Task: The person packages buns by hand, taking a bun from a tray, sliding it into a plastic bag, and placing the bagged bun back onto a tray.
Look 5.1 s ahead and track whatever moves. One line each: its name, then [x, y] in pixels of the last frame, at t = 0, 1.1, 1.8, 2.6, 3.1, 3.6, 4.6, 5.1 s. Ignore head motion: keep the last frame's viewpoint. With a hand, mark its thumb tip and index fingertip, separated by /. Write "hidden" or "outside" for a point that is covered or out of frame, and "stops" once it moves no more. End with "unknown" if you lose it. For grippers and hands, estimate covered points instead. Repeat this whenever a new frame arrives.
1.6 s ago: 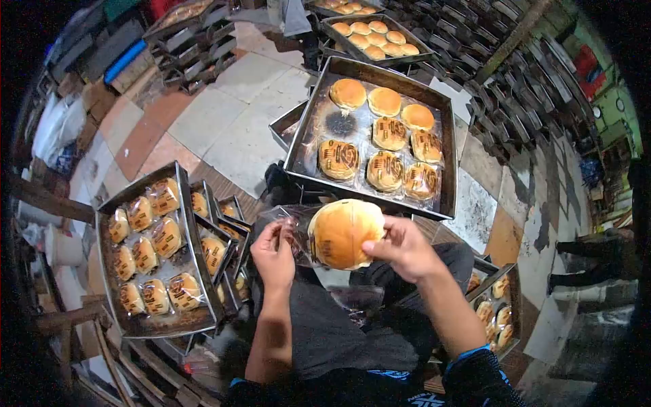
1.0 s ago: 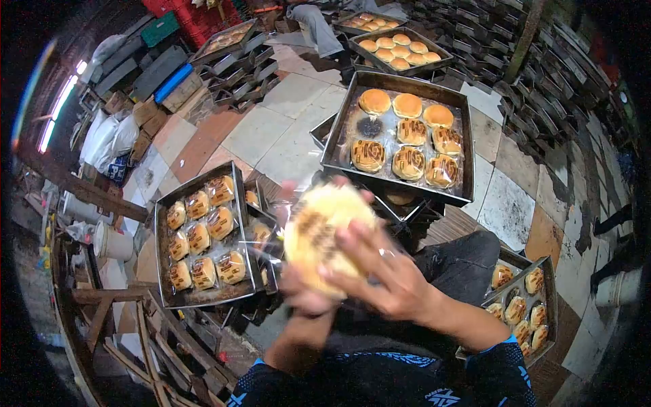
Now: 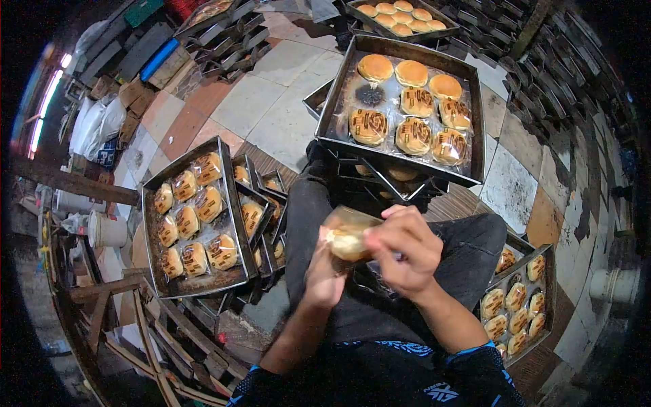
round golden bun: [348, 242] [323, 236] [361, 148] [372, 91] stops
clear printed plastic bag: [350, 236] [323, 236] [361, 150] [372, 91] stops
round golden bun: [445, 86] [445, 86] [445, 86] [445, 86] [445, 86] [445, 86] [444, 129] [404, 209]
clear printed plastic bag: hidden hidden hidden [400, 247] [389, 162] [409, 169] [349, 159] [363, 207]
left hand: [319, 231]/[329, 214] [286, 254]/[289, 255] [281, 213]/[286, 214] [389, 251]/[382, 239] [340, 153]/[342, 152] [365, 160]/[364, 155] [315, 164]/[318, 165] [306, 197]/[309, 192]
right hand: [368, 239]/[373, 229] [354, 227]/[358, 243] [366, 126]/[370, 125] [429, 229]/[427, 224] [450, 150]/[446, 146] [452, 177]/[451, 173] [462, 131]/[455, 126] [445, 219]/[422, 194]

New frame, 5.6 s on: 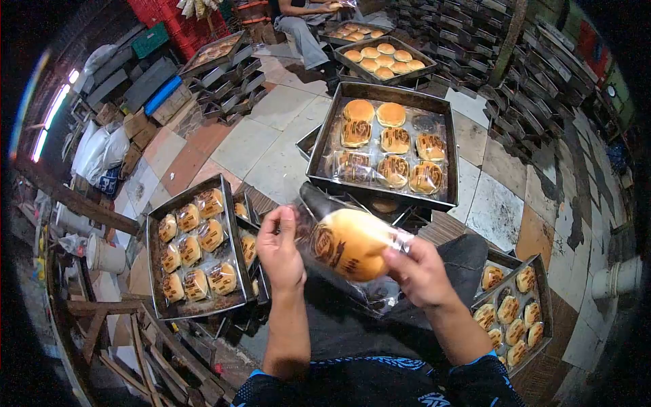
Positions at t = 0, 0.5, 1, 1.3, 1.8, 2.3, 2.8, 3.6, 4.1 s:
round golden bun: [354, 244] [328, 238] [315, 221] [319, 225] [317, 223] [346, 261] [299, 239] [297, 261] [399, 138]
clear printed plastic bag: [336, 242] [314, 223] [318, 223] [320, 228] [317, 224] [345, 255] [298, 242] [296, 259] [399, 138]
left hand: [286, 213]/[290, 210] [272, 225]/[304, 199] [298, 234]/[315, 205] [288, 223]/[316, 204] [292, 215]/[314, 204] [317, 263]/[319, 247] [281, 259]/[281, 259] [272, 270]/[273, 278] [280, 233]/[283, 237]
right hand: [387, 254]/[375, 229] [359, 276]/[348, 245] [339, 275]/[323, 248] [338, 297]/[333, 289] [333, 311]/[335, 305] [356, 250]/[358, 243] [328, 246]/[329, 243] [328, 262]/[327, 251] [417, 132]/[416, 137]

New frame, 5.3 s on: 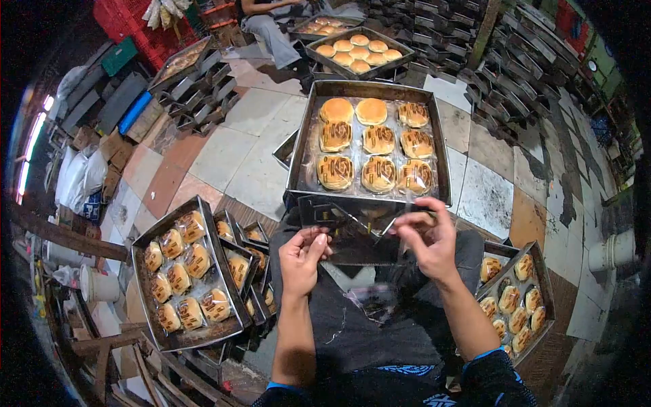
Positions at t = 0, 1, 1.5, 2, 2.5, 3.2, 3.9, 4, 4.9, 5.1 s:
round golden bun: [371, 111] [382, 105] [354, 251] [311, 295] [328, 243] [332, 289] [297, 250] [304, 269] [376, 121] [381, 108]
clear printed plastic bag: [356, 232] [311, 240] [332, 248] [298, 280] [326, 246] [333, 282] [298, 249] [305, 270] [376, 122] [381, 108]
left hand: [322, 237]/[321, 225] [266, 218]/[272, 217] [298, 246]/[291, 234] [264, 347]/[274, 245] [287, 251]/[314, 228] [292, 287]/[290, 280] [267, 252]/[267, 253] [266, 277]/[269, 279] [345, 267]/[343, 262] [362, 290]/[363, 282]
right hand: [401, 230]/[406, 213] [386, 90]/[381, 98] [366, 273]/[363, 245] [349, 332]/[321, 327] [337, 330]/[340, 320] [348, 266]/[348, 258] [301, 224]/[307, 229] [323, 243]/[329, 256] [380, 120]/[383, 127] [376, 168]/[379, 171]

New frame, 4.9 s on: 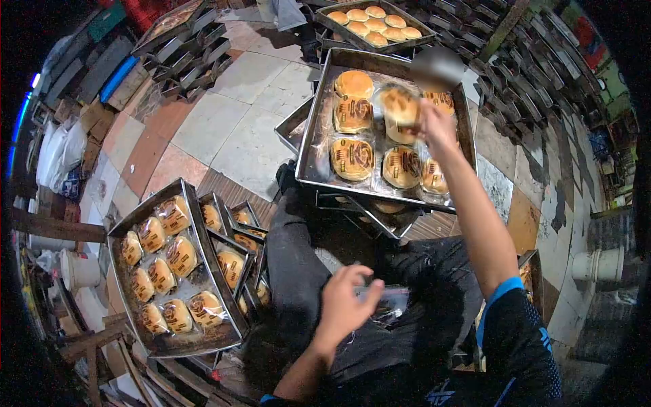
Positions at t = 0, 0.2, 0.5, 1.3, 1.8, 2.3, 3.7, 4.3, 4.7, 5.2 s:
round golden bun: [399, 104] [405, 91] stops
clear printed plastic bag: [399, 104] [405, 91] stops
round golden bun: [354, 84] [354, 84] [354, 84] [351, 85] [383, 93] [396, 284] [310, 264] [361, 290] [354, 333] [310, 289]
clear printed plastic bag: hidden [391, 303] [390, 312] [312, 237] [318, 219] [361, 285] [315, 274] [368, 301] [360, 339] [308, 290]
left hand: [368, 281]/[364, 273] [376, 296]/[376, 287] [391, 300]/[380, 295] [272, 229]/[277, 229] [272, 223]/[279, 220] [299, 272]/[296, 265] [281, 282]/[316, 244] [313, 288]/[365, 271] [319, 349]/[311, 343] [285, 292]/[284, 291]
right hand: [417, 107]/[417, 114] [413, 165]/[414, 169] [400, 300]/[401, 297] [348, 69]/[361, 72] [396, 103]/[391, 93] [421, 304]/[406, 276] outside/[389, 403] [393, 327]/[401, 320] [400, 320]/[404, 315] [316, 275]/[322, 275]

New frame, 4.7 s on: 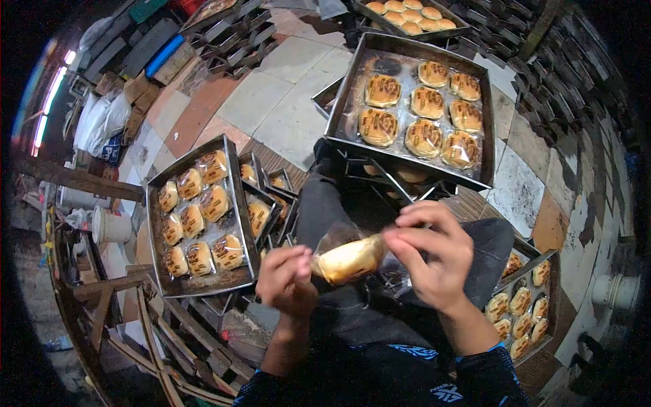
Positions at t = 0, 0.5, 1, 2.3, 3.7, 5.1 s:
round golden bun: [382, 91] [382, 91] [382, 91] [405, 88] [557, 282] [563, 274]
clear printed plastic bag: [382, 91] [382, 91] [382, 91] [405, 88] [557, 282] [563, 274]
round golden bun: [465, 86] [465, 86] [465, 86] [509, 96] [548, 350] [549, 339]
clear printed plastic bag: [465, 86] [465, 86] [465, 86] [509, 96] [548, 350] [549, 339]
round golden bun: [432, 74] [432, 74] [432, 74] [471, 76] [560, 323] [562, 314]
clear printed plastic bag: [432, 74] [432, 74] [432, 74] [471, 76] [560, 323] [562, 314]
round golden bun: [350, 260] [331, 235] [327, 265] [417, 59] [571, 281] [576, 276]
clear printed plastic bag: [350, 256] [331, 233] [330, 265] [417, 59] [571, 281] [576, 276]
square metal tray of buns: [418, 108] [418, 108] [418, 108] [447, 110] [542, 311] [551, 303]
left hand: [311, 263]/[307, 259] [298, 224]/[297, 223] [294, 278]/[292, 282] [367, 322]/[373, 301] [420, 266]/[419, 257] [396, 270]/[395, 266]
right hand: [389, 243]/[392, 235] [326, 208]/[332, 208] [370, 245]/[376, 256] [526, 197]/[517, 194] [505, 362]/[503, 362] [464, 303]/[471, 291]

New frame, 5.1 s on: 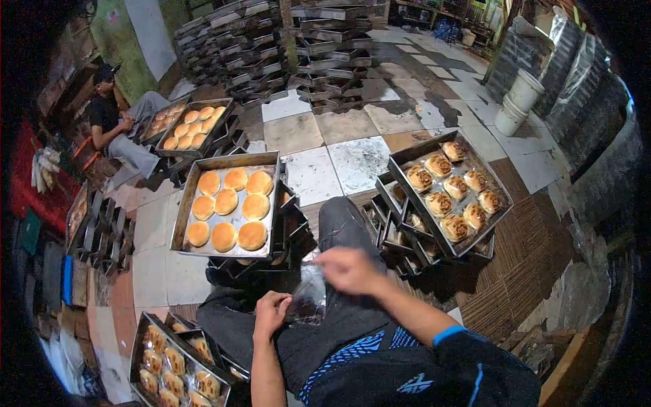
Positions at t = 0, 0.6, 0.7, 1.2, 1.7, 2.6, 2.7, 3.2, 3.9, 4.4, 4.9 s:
round golden bun: [252, 235] [252, 235] [252, 235] [256, 234] [247, 237] [247, 268] [254, 272] [205, 290] [214, 286] [234, 295] [215, 310]
clear printed plastic bag: [309, 288] [227, 272] [216, 275] [220, 293] [221, 286] [227, 283] [228, 287] [177, 287] [203, 289] [222, 294] [203, 308]
left hand: [289, 299]/[287, 298] [215, 287]/[217, 286] [205, 297]/[205, 297] [198, 305]/[198, 302] [196, 300]/[199, 297] [205, 291]/[209, 291] [207, 297]/[210, 296] [175, 318]/[179, 281] [184, 300]/[194, 275] [206, 306]/[220, 285] [200, 329]/[196, 326]
right hand: [332, 271]/[326, 260] [249, 253]/[246, 253] [239, 242]/[240, 243] [240, 214]/[251, 212] [251, 211]/[254, 218] [247, 258]/[236, 249] [255, 268]/[242, 259] [240, 302]/[208, 293] [247, 323]/[238, 319] [226, 289]/[221, 282] [215, 288]/[214, 285]

